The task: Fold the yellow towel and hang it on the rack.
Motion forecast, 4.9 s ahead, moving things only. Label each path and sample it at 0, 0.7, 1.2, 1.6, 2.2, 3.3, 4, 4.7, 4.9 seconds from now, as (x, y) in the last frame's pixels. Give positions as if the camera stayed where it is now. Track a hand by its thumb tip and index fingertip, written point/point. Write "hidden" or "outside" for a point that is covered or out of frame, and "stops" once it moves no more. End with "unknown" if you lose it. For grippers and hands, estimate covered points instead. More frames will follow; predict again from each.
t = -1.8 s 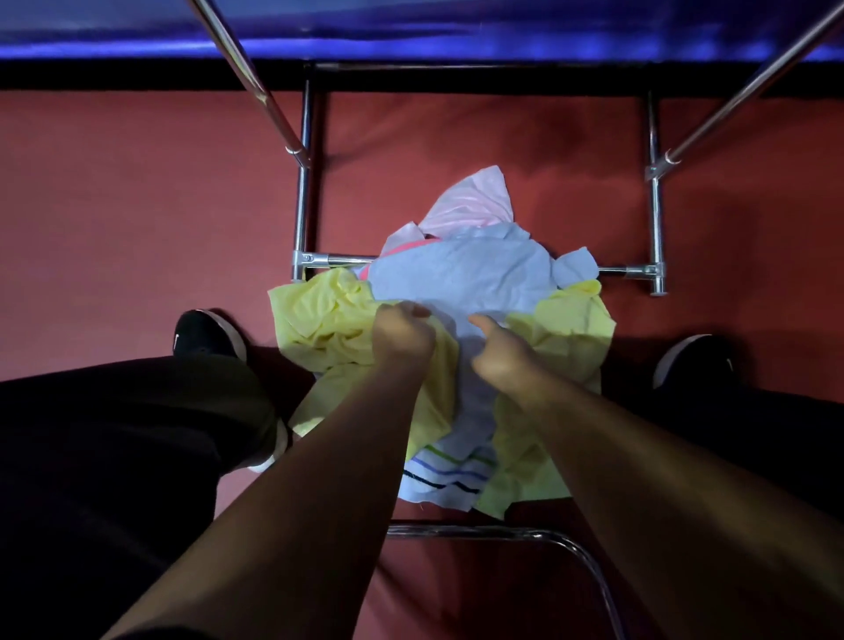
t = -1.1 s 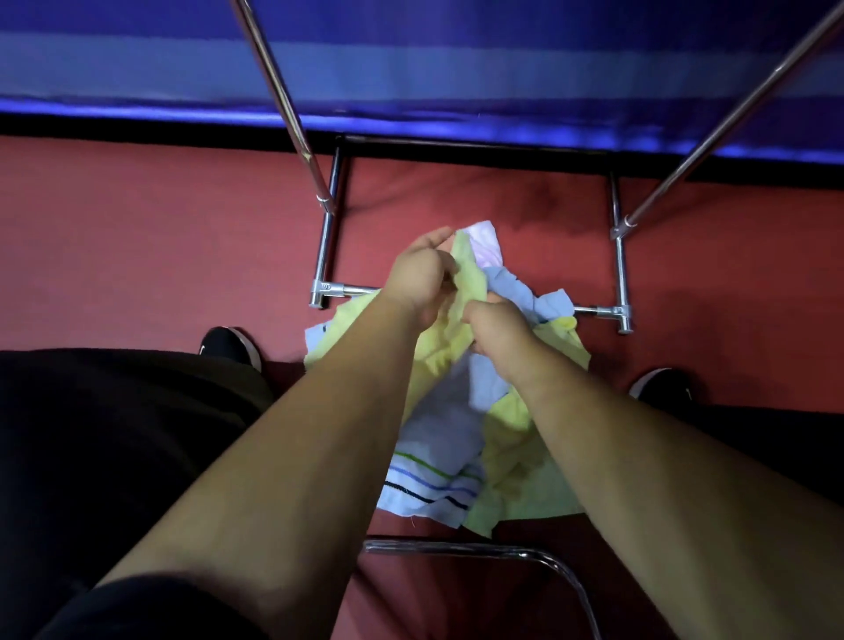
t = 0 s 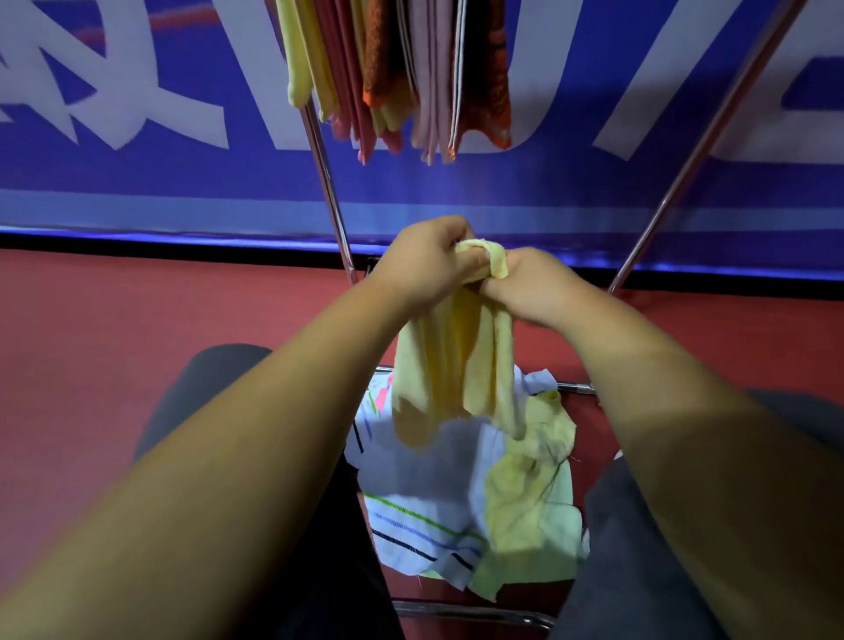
yellow towel: (455, 350) (471, 320) (468, 296) (464, 313) (472, 319) (477, 299) (499, 295) (463, 299) (467, 291)
left hand: (483, 251)/(465, 258) (467, 246)/(451, 272) (472, 258)/(455, 253) (478, 249)/(459, 241) (420, 254)/(425, 255) (484, 211)/(470, 242) (414, 295)/(426, 298) (444, 242)/(446, 221) (444, 250)/(455, 218)
right hand: (479, 280)/(474, 288) (496, 248)/(488, 239) (508, 244)/(503, 236) (512, 265)/(516, 253) (511, 280)/(501, 278) (531, 199)/(528, 213) (523, 186)/(519, 194) (490, 219)/(485, 225) (488, 217)/(479, 221)

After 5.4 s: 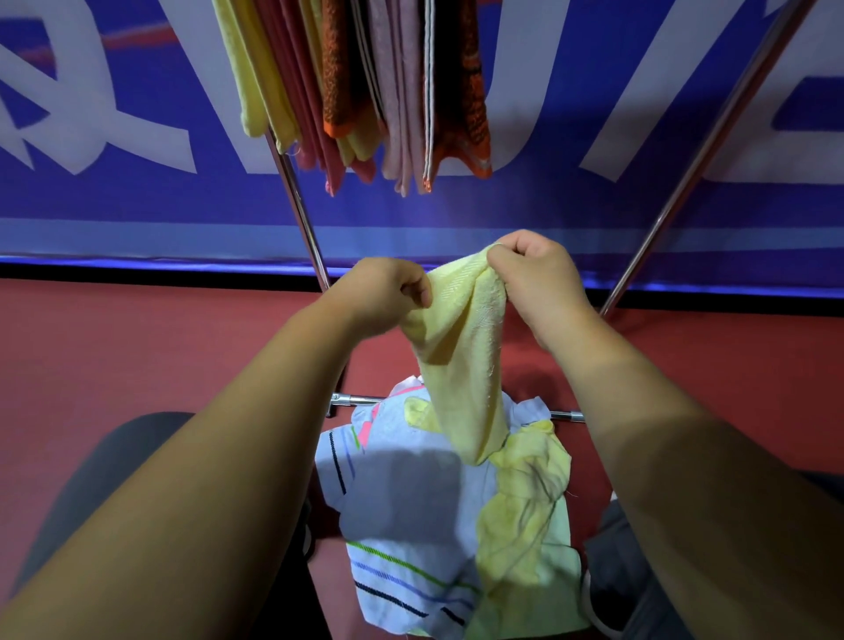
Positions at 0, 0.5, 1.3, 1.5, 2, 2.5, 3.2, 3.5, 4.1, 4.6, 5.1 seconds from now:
yellow towel: (462, 350) (464, 343) (453, 325) (441, 281) (428, 95) (418, 89) (481, 216) (500, 236) (488, 329) (481, 228) (441, 240)
left hand: (403, 295)/(423, 305) (407, 283)/(393, 294) (373, 222)/(368, 187) (331, 58)/(338, 34) unknown
right hand: (494, 258)/(490, 266) (506, 250)/(516, 260) (552, 198)/(564, 193) (604, 57)/(620, 27) unknown

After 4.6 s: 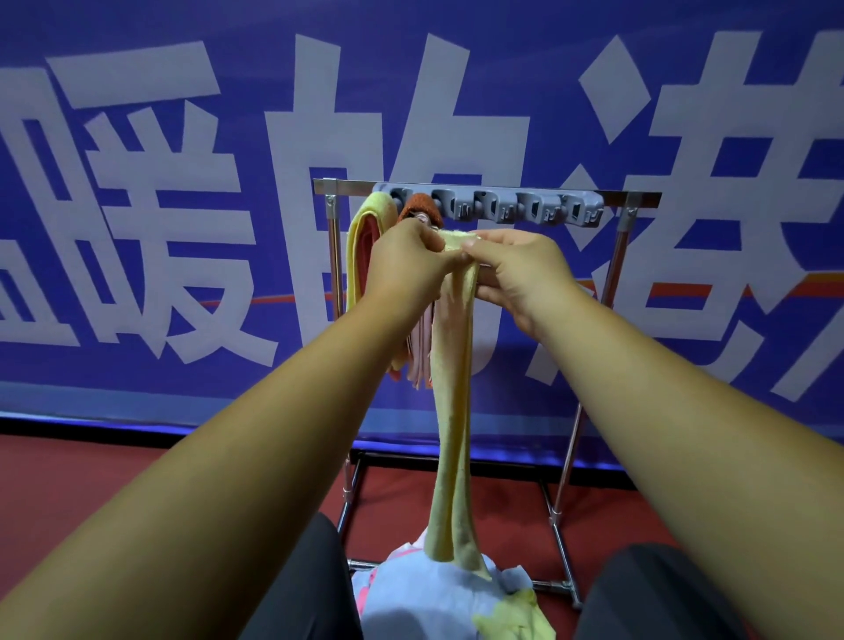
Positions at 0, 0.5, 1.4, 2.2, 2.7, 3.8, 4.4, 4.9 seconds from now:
yellow towel: (454, 402) (443, 404) (449, 433) (467, 501) (452, 436) (461, 424) (447, 453) (458, 434)
left hand: (464, 249)/(441, 250) (445, 268)/(451, 283) (414, 293)/(413, 316) (448, 485)/(452, 496) (452, 467)/(442, 468) (428, 414)/(428, 418) (435, 416)/(433, 414) (415, 446)/(415, 441)
right hand: (467, 247)/(466, 242) (480, 233)/(471, 231) (445, 402)/(435, 403) (470, 459)/(469, 454) (464, 429)/(466, 420) (493, 456)/(491, 451) (478, 453)/(470, 453) (483, 436)/(476, 449)

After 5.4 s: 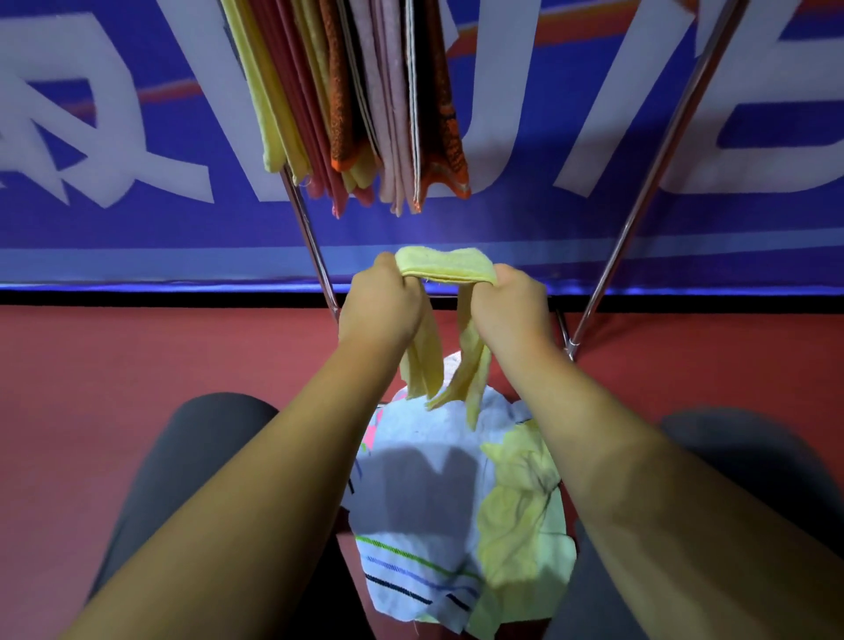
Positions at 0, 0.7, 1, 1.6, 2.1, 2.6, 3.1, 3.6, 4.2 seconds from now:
yellow towel: (446, 268) outside outside outside outside outside outside outside outside
left hand: (399, 277)/(397, 284) (375, 21)/(375, 70) outside outside outside outside outside outside (464, 101)/(448, 112)
right hand: (492, 291)/(487, 300) (577, 41)/(540, 62) outside outside outside outside outside outside (488, 76)/(493, 88)

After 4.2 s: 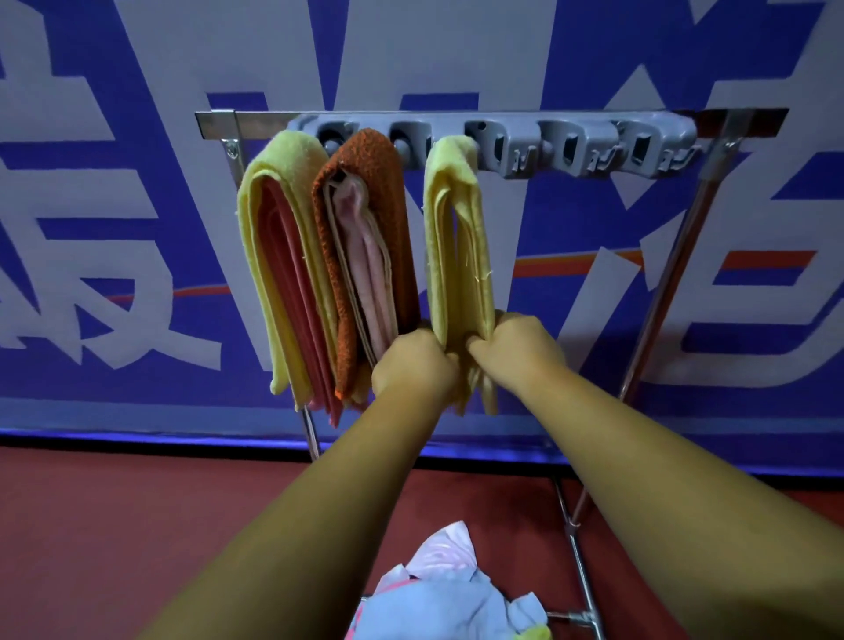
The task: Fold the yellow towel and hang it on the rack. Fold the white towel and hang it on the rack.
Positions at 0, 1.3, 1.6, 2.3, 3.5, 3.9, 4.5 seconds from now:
yellow towel: (458, 264) (440, 443) stops
white towel with stripes: (442, 611) (442, 611) (442, 611) outside outside outside (448, 623)
left hand: (452, 350)/(439, 350) outside outside outside (444, 635)/(470, 610) (478, 634)/(492, 617) (435, 501)/(448, 505)
right hand: (473, 334)/(477, 339) outside outside outside (473, 565)/(468, 563) (484, 557)/(481, 546) (471, 538)/(455, 525)

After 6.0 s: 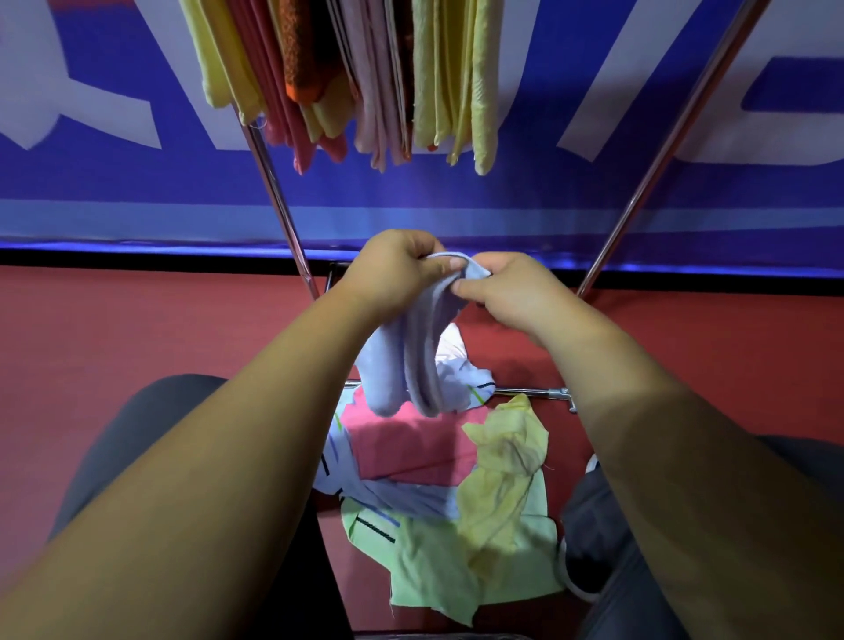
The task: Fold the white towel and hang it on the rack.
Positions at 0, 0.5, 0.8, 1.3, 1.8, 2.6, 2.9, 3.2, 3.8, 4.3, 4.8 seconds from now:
white towel with stripes: (411, 343) (448, 318) (454, 323) (445, 336) (433, 333) (431, 328) (433, 330) (442, 324) (439, 327) (418, 332) (391, 317)
left hand: (457, 260)/(443, 273) (415, 295)/(389, 293) (380, 290)/(381, 297) (375, 292)/(391, 290) (398, 299)/(417, 305) (418, 264)/(433, 269) (418, 275)/(418, 256) (366, 280)/(383, 278) (395, 278)/(363, 282) (358, 242)/(324, 240) unknown
right hand: (457, 287)/(462, 290) (511, 225)/(501, 247) (492, 245)/(485, 256) (446, 258)/(435, 263) (442, 269)/(439, 279) (447, 270)/(442, 271) (452, 264)/(452, 260) (466, 253)/(466, 249) (484, 252)/(484, 243) (499, 226)/(495, 223) outside

